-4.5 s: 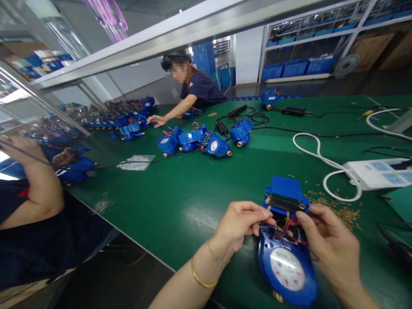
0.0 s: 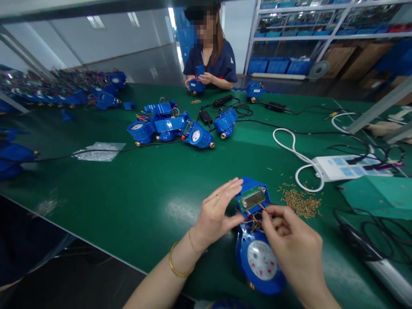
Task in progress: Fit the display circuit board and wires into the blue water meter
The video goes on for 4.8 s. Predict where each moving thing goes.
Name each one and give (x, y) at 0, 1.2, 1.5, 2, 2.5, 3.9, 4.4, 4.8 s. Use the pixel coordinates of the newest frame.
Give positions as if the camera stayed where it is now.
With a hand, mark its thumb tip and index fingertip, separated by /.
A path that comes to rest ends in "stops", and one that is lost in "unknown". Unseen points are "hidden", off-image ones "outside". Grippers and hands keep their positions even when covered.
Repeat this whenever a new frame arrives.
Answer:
right hand: (264, 213)/(265, 213) (258, 214)/(263, 215) (261, 216)/(264, 221) (257, 212)/(258, 213) (262, 212)/(261, 221) (269, 217)/(264, 220) (261, 218)/(261, 221) (263, 218)/(264, 226)

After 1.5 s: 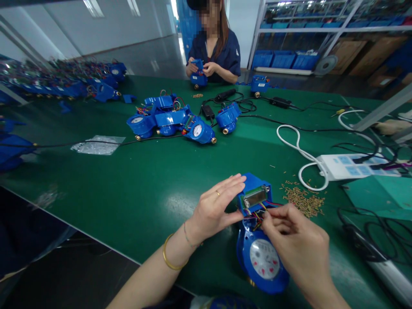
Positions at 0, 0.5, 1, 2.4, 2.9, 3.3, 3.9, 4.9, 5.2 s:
right hand: (264, 214)/(266, 219) (260, 210)/(260, 211) (265, 211)/(264, 219) (272, 215)/(267, 219) (264, 216)/(263, 219) (266, 216)/(267, 224) (263, 216)/(264, 222) (262, 211)/(260, 217) (260, 217)/(261, 216)

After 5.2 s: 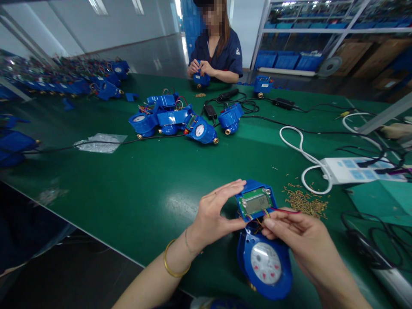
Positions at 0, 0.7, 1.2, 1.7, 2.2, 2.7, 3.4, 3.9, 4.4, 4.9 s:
display circuit board in blue cover: (256, 203) (258, 203) (256, 202) (255, 202) (255, 203) (255, 203) (254, 202) (252, 201) (257, 205) (264, 205)
left hand: (252, 220)/(248, 190) (254, 217)/(253, 192) (252, 219)/(247, 190) (254, 222)/(245, 190) (255, 222)/(245, 189) (254, 222)/(246, 190) (254, 222)/(244, 188) (254, 222)/(242, 189) (256, 227)/(245, 195) (273, 230)/(262, 194)
right hand: (263, 221)/(264, 219) (263, 216)/(265, 218) (263, 218)/(265, 220) (265, 217)/(264, 217) (265, 218)/(265, 218) (267, 217)/(264, 219) (265, 219)/(264, 216) (261, 222)/(259, 220) (262, 218)/(264, 235) (263, 218)/(266, 229)

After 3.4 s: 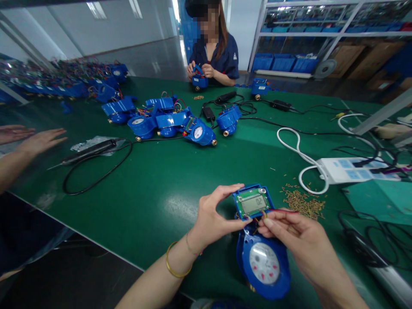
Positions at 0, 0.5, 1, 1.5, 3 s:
display circuit board in blue cover: (252, 203) (251, 202) (255, 206) (262, 206) (262, 215)
left hand: (252, 223)/(242, 190) (253, 222)/(240, 190) (255, 228)/(244, 196) (271, 231)/(261, 195) (277, 237)/(269, 199)
right hand: (263, 219)/(262, 217) (260, 222)/(258, 221) (260, 219)/(263, 235) (262, 219)/(264, 230) (297, 225)/(291, 233)

